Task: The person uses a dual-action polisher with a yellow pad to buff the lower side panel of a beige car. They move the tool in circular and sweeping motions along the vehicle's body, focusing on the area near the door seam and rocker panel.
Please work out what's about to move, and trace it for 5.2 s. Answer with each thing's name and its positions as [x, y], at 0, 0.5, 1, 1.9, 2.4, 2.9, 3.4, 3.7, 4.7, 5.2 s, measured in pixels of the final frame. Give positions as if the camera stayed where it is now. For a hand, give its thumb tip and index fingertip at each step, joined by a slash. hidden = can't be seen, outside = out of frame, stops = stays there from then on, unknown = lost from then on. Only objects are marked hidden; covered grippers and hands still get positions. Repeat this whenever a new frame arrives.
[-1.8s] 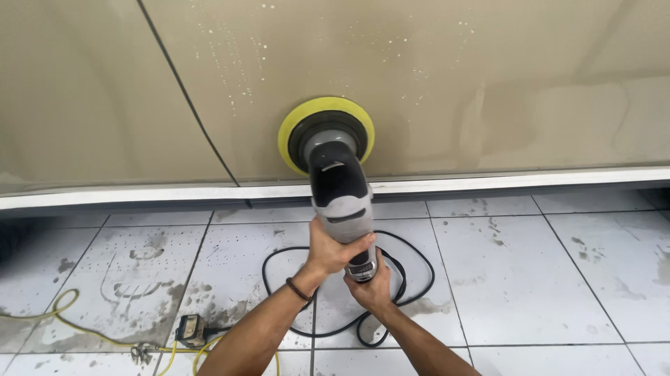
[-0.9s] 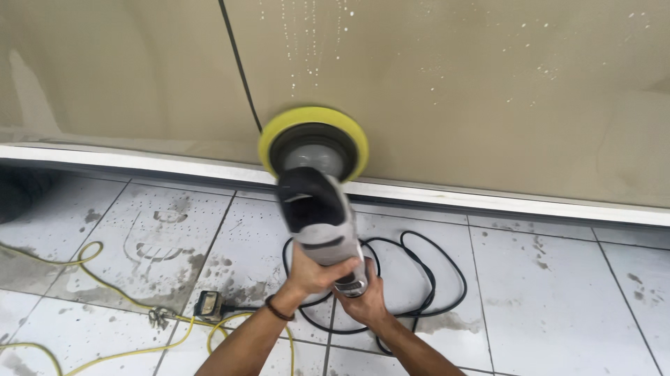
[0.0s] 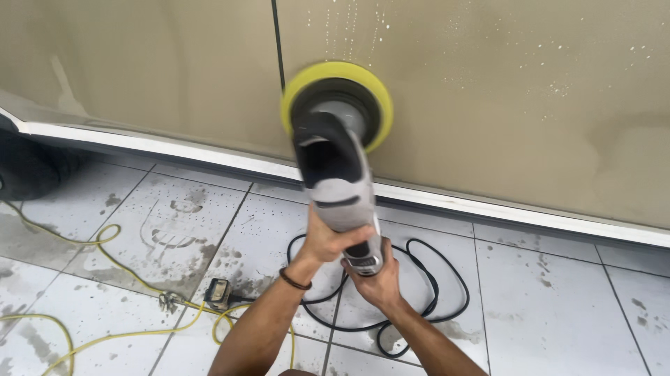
grey and black polisher with yellow pad: [335, 167] [465, 167] [469, 125] outside outside [558, 32] outside outside [372, 122] [508, 222]
left hand: [374, 230]/[363, 200] [479, 241]/[454, 194] [471, 209]/[441, 165] outside/[612, 148] [405, 104]/[378, 60] [582, 150]/[523, 94] outside/[647, 94] [576, 124]/[520, 75] [431, 195]/[416, 165] [518, 284]/[481, 232]
right hand: [343, 264]/[370, 243] [393, 263]/[407, 260] [383, 234]/[396, 229] [468, 224]/[477, 215] [343, 185]/[378, 154] [421, 208]/[445, 192] [484, 202]/[485, 214] [432, 205]/[463, 180] [373, 233]/[399, 212] [418, 296]/[429, 286]

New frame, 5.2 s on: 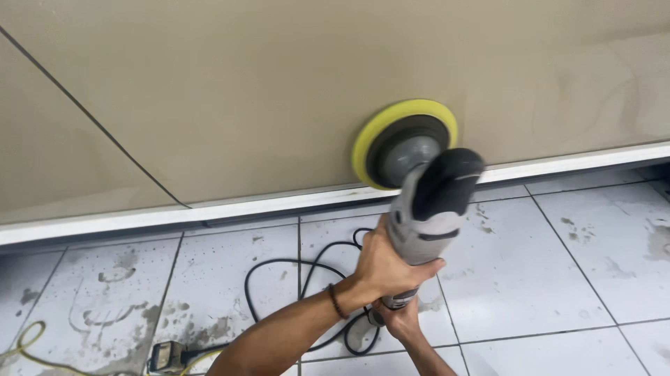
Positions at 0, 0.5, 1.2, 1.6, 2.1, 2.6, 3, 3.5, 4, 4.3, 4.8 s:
grey and black polisher with yellow pad: [427, 198] [274, 218] [259, 217] [216, 150] [180, 67] [234, 127] [229, 74] [259, 113] [274, 145] [272, 144] [203, 59]
left hand: [439, 262]/[400, 219] [308, 271]/[296, 248] [282, 271]/[273, 243] [233, 211]/[231, 196] [184, 74]/[200, 80] [254, 113]/[217, 90] [224, 56]/[197, 14] [287, 113]/[236, 75] [286, 137]/[250, 104] [258, 121]/[238, 97] [142, 27]/[164, 11]
right hand: [373, 295]/[382, 281] [301, 303]/[320, 268] [304, 301]/[325, 262] [303, 263]/[331, 228] [357, 198]/[385, 140] [402, 197]/[413, 131] [394, 176]/[420, 109] [408, 190]/[425, 134] [424, 170]/[427, 149] [442, 156]/[451, 160] [382, 172]/[410, 97]

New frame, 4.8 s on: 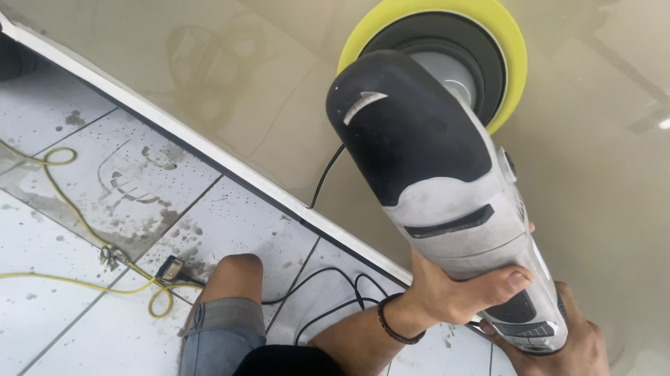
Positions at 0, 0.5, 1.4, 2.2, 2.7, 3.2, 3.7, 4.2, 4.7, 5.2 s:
grey and black polisher with yellow pad: [445, 172] [398, 209] [411, 187] [482, 236] [544, 233] [505, 229] [523, 246] [491, 221] [499, 210] [477, 198]
left hand: [527, 273]/[514, 225] [458, 276]/[441, 219] [494, 268]/[480, 236] [500, 340]/[497, 275] [477, 338]/[490, 255] [404, 297]/[446, 228] [422, 311]/[459, 243] [407, 294]/[439, 229] [404, 283]/[437, 214] [401, 277]/[423, 209]
right hand: [484, 330]/[538, 295] [451, 314]/[493, 301] unknown

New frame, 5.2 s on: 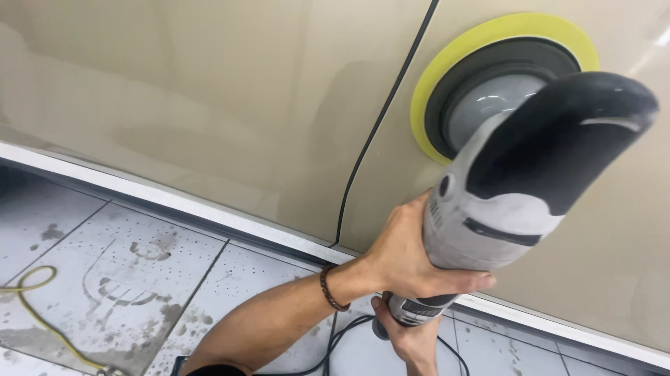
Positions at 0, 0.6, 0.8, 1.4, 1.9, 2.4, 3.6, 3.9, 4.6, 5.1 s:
grey and black polisher with yellow pad: [510, 183] [375, 155] [349, 142] [401, 166] [531, 190] [531, 184] [553, 163] [524, 145] [516, 137] [528, 141]
left hand: [485, 278]/[468, 205] [413, 248]/[406, 183] [396, 241]/[394, 205] [446, 255]/[435, 236] [518, 282]/[488, 199] [505, 281]/[490, 207] [518, 265]/[499, 187] [489, 244]/[485, 172] [477, 241]/[477, 173] [493, 248]/[495, 186]
right hand: [377, 298]/[388, 298] [339, 284]/[364, 253] [330, 284]/[360, 249] [344, 301]/[363, 279] [382, 306]/[394, 299] [380, 294]/[391, 299] [388, 289]/[397, 299] [377, 278]/[400, 260] [377, 275]/[402, 263] [387, 279]/[413, 263]

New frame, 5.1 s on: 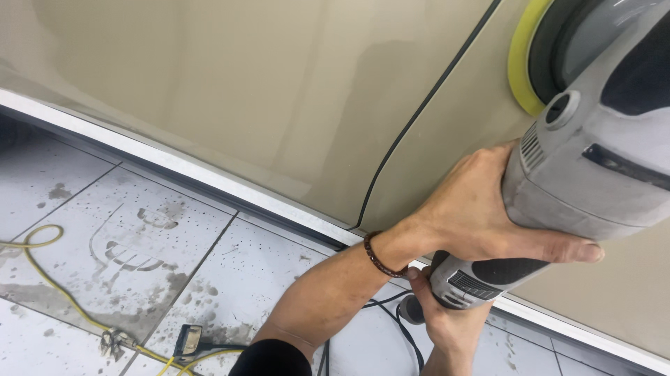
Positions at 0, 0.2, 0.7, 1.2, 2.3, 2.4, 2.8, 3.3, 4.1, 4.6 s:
grey and black polisher with yellow pad: [602, 136] [604, 134] [581, 119] [613, 137] [443, 104] [440, 105] [382, 95] [375, 93] [356, 84] [502, 124]
left hand: [585, 250]/[560, 182] [585, 249]/[563, 177] [561, 236]/[538, 163] [596, 253]/[569, 176] [477, 201]/[463, 171] [475, 201]/[464, 165] [436, 192]/[425, 159] [438, 196]/[429, 159] [404, 177]/[396, 134] [521, 226]/[493, 170]
right hand: [413, 269]/[442, 255] [412, 269]/[433, 263] [401, 262]/[429, 252] [414, 271]/[447, 256] [344, 248]/[369, 242] [347, 249]/[370, 239] [334, 250]/[368, 200] [331, 261]/[364, 210] [315, 247]/[349, 203] [358, 270]/[381, 244]

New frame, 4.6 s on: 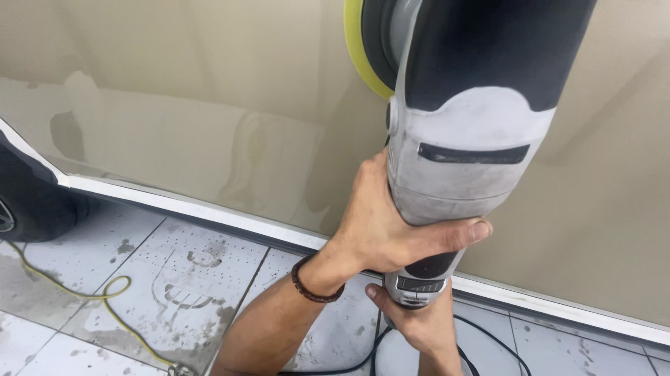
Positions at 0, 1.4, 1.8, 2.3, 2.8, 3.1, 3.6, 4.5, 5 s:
grey and black polisher with yellow pad: [471, 125] [656, 145] [652, 132] [589, 109] [605, 115] [618, 115] [667, 118] [435, 107] [501, 108]
left hand: [480, 228]/[459, 174] [662, 290]/[580, 177] [629, 287]/[578, 173] [570, 250]/[558, 168] [582, 248]/[568, 157] [596, 255]/[575, 169] [662, 257]/[590, 159] [482, 202]/[466, 167] [552, 213]/[506, 152]
right hand: [370, 287]/[390, 257] [468, 298]/[491, 284] [456, 284]/[496, 267] [443, 275]/[497, 259] [448, 273]/[498, 263] [453, 273]/[503, 265] [456, 276]/[482, 273] [381, 271]/[419, 240] [396, 283]/[429, 264]

